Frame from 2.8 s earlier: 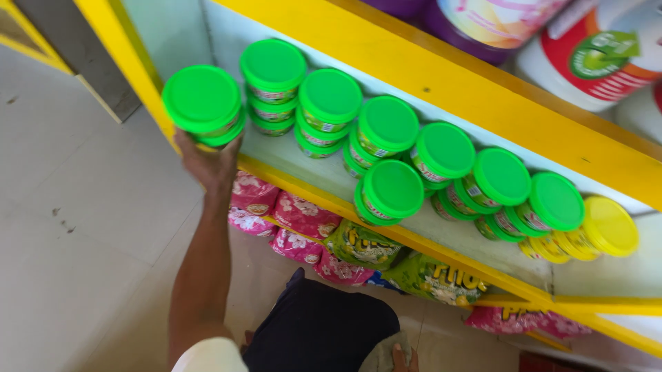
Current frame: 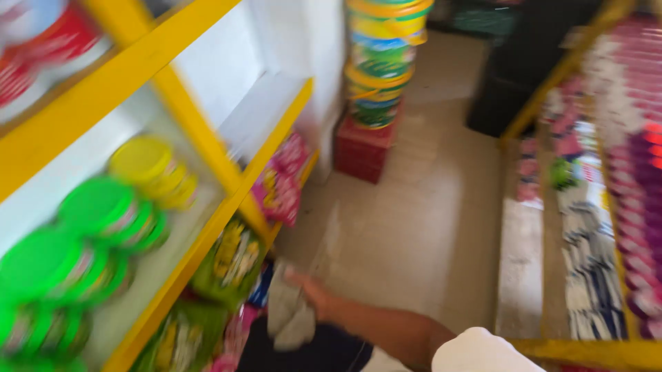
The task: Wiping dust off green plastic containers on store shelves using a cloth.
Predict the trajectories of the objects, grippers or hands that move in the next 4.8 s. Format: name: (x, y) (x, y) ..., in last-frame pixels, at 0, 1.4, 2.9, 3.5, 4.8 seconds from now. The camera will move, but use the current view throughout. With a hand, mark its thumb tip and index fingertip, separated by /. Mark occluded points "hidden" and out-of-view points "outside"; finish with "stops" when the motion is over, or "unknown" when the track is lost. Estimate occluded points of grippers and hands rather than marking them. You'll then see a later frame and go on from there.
gray wiping cloth: (289, 308) outside outside outside outside
right hand: (298, 287)/(285, 278) outside/(229, 371) outside outside outside

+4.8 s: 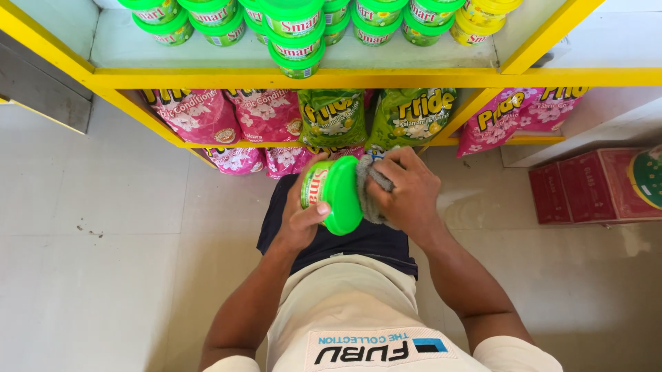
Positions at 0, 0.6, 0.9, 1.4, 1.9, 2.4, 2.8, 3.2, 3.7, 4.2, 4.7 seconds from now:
green Smart tub with lid: (332, 193) (331, 191) (343, 207) (339, 210) (340, 215) (344, 220) (349, 223) (353, 242) (350, 230) (347, 236) (345, 199)
gray wiping cloth: (371, 188) (369, 209) (367, 196) (378, 199) (381, 201) (393, 202) (394, 204) (375, 215) (396, 218) (370, 215) (380, 224)
left hand: (329, 210)/(325, 155) (325, 207)/(322, 154) (338, 214)/(343, 167) (328, 222)/(339, 169) (333, 230)/(346, 172) (328, 222)/(356, 179) (325, 209)/(354, 199) (350, 225)/(361, 223) (341, 217)/(357, 209) (349, 223)/(357, 219) (309, 187)/(335, 162)
right hand: (366, 178)/(374, 173) (366, 201)/(373, 197) (355, 210)/(356, 198) (368, 188)/(376, 177) (371, 200)/(377, 190) (383, 193)/(386, 188) (385, 199)/(379, 191) (366, 217)/(361, 212) (387, 215)/(381, 209) (363, 216)/(359, 211) (386, 188)/(383, 185)

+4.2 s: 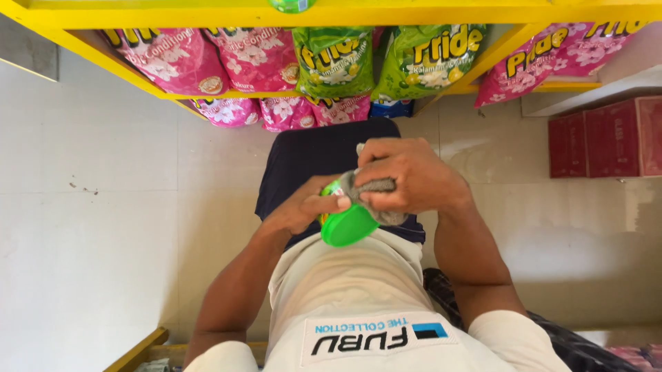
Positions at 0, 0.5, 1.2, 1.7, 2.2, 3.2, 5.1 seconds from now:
green Smart tub with lid: (346, 215) (345, 175) (335, 153) (334, 155) (331, 165) (381, 177) hidden
gray wiping cloth: (372, 194) (382, 200) (380, 167) (355, 185) (363, 198) (410, 173) (413, 197)
left hand: (349, 202)/(358, 197) (304, 162)/(334, 132) (291, 128)/(330, 140) (328, 151)/(318, 133) (339, 179)/(319, 138) (363, 157)/(374, 158) unknown
right hand: (365, 196)/(361, 190) (391, 161)/(387, 156) (370, 176)/(375, 163) (343, 184)/(352, 178) (341, 169)/(356, 168) (400, 180)/(390, 162) (419, 203)/(409, 183)

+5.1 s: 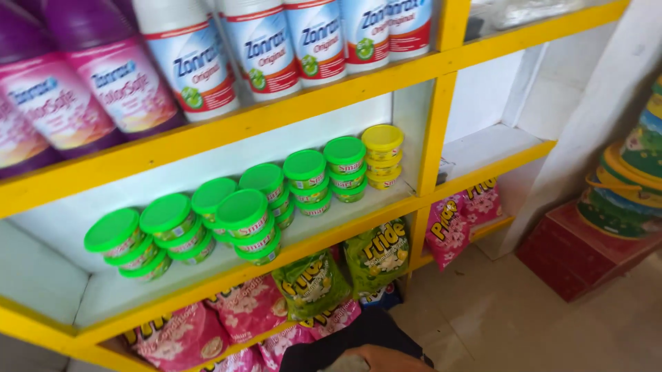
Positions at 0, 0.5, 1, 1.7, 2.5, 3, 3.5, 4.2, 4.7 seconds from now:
green Smart tub with lid: hidden hidden outside outside (302, 361) (309, 365) outside (308, 368) (294, 359)
gray wiping cloth: (349, 365) outside outside (331, 348) outside outside (330, 371) (342, 355) outside

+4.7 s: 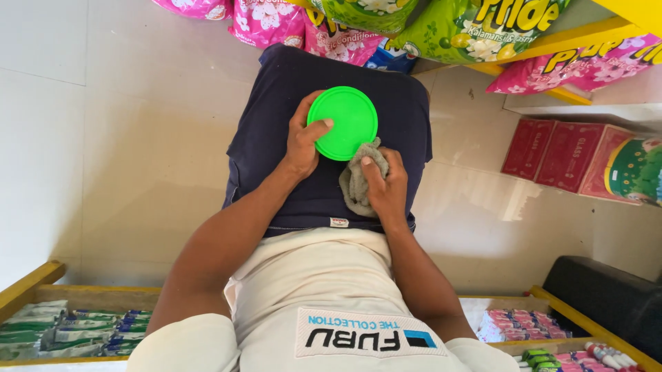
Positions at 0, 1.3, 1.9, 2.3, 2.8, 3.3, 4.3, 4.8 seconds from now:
green Smart tub with lid: (342, 123) (355, 162) (357, 152) (358, 153) stops
gray wiping cloth: (363, 180) (373, 124) (407, 142) (399, 135) (398, 151) (399, 157) (424, 144) (375, 179)
left hand: (335, 125)/(329, 92) (356, 155)/(361, 139) (352, 151)/(362, 121) (354, 152)/(365, 123) (355, 157)/(366, 130) (360, 145)/(367, 126) (358, 124)/(367, 128) (358, 126)/(369, 126)
right hand: (365, 160)/(370, 156) (366, 136)/(371, 119) (403, 136)/(410, 113) (386, 133)/(395, 121) (390, 151)/(391, 140) (384, 149)/(386, 129) (392, 147)/(394, 156) (362, 189)/(364, 187)

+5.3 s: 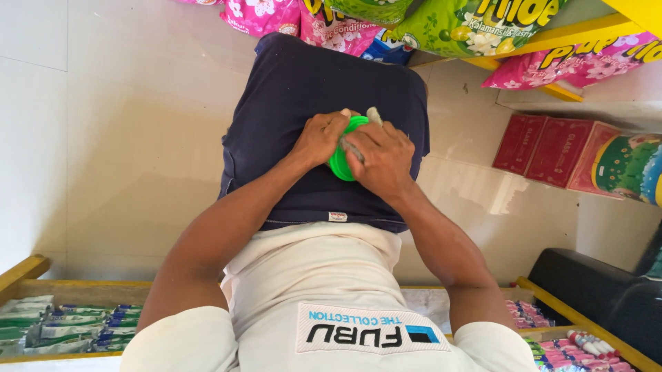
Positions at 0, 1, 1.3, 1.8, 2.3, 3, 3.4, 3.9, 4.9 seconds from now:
green Smart tub with lid: (349, 148) (356, 147) (352, 149) (356, 149) (355, 148) (354, 149) (357, 150) (359, 151) (337, 178)
gray wiping cloth: (364, 139) (373, 166) (379, 127) (377, 165) (382, 153) (385, 142) (390, 154) (384, 166) (386, 123)
left hand: (350, 114)/(358, 125) (349, 118)/(360, 119) (351, 119)/(363, 118) (349, 118)/(360, 118) (350, 118)/(361, 118) (352, 116)/(360, 128) (353, 118)/(362, 127) (353, 121)/(364, 121) (339, 134)/(352, 131)
right hand: (347, 141)/(347, 141) (354, 175)/(355, 176) (360, 139)/(359, 136) (361, 174)/(360, 175) (371, 159)/(372, 157) (370, 136)/(371, 134) (380, 150)/(379, 150) (367, 172)/(368, 171) (358, 155)/(355, 145)

